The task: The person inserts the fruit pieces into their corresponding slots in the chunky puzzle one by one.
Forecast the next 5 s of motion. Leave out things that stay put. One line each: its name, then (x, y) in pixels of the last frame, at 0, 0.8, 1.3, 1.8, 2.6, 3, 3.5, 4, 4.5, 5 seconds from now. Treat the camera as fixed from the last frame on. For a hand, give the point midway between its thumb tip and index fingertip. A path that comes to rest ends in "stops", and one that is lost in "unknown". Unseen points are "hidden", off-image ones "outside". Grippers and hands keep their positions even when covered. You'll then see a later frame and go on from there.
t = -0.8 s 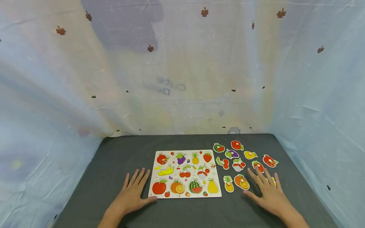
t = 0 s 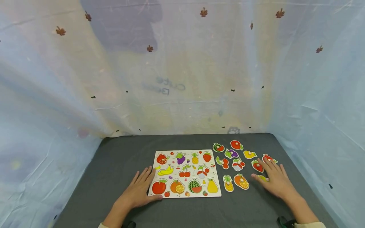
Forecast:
red pomegranate puzzle piece: (269, 159) (269, 159) (269, 159) (268, 160) (263, 157) (252, 155) (237, 153) (222, 154) (208, 155) (198, 155)
right hand: (253, 168) (262, 162) (267, 161) (269, 161) (263, 159) (252, 157) (235, 155) (220, 156) (206, 157) (195, 157)

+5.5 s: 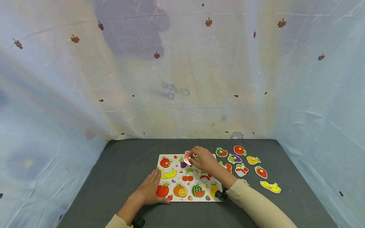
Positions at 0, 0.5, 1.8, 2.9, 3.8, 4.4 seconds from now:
red pomegranate puzzle piece: (189, 158) (180, 159) (165, 162) stops
right hand: (187, 160) (178, 161) (163, 162) (162, 162) (164, 163) (173, 159)

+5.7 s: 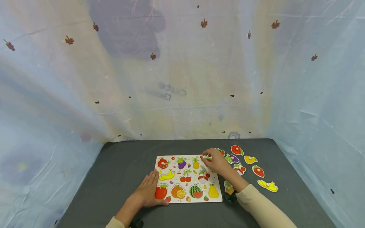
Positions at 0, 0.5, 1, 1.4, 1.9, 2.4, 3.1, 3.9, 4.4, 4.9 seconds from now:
purple grapes puzzle piece: (232, 159) (232, 159) (232, 159) (232, 159) (232, 159) (231, 158) (223, 156) (210, 159) (201, 161) (192, 162)
right hand: (200, 159) (217, 156) (229, 154) (231, 158) (230, 159) (230, 159) (223, 157) (209, 161) (200, 162) (191, 164)

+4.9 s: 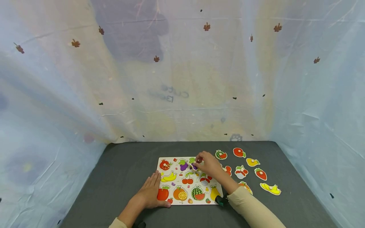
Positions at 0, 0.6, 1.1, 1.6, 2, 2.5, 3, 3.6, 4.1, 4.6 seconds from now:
purple grapes puzzle piece: (194, 164) (187, 166) (184, 165) stops
right hand: (192, 165) (185, 167) (182, 165) (181, 165) (181, 165) (182, 166) (185, 170) (195, 170) (208, 171) (218, 176)

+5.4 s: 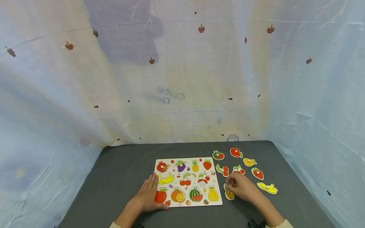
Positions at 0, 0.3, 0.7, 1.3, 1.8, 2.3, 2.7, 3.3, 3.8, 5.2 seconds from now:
pineapple puzzle piece: (229, 192) (229, 192) (229, 192) (228, 191) (225, 185) (217, 177) (209, 174) (202, 169) (197, 167) (196, 166)
right hand: (224, 188) (225, 191) (226, 193) (226, 193) (222, 187) (213, 178) (206, 175) (198, 170) (194, 168) (192, 168)

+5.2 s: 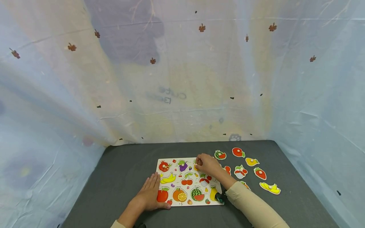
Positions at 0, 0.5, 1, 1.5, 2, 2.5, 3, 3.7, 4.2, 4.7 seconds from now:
right hand: (193, 167) (194, 167) (198, 169) (204, 169) (214, 169) (227, 170) (241, 170) (256, 168) (258, 173) (259, 173)

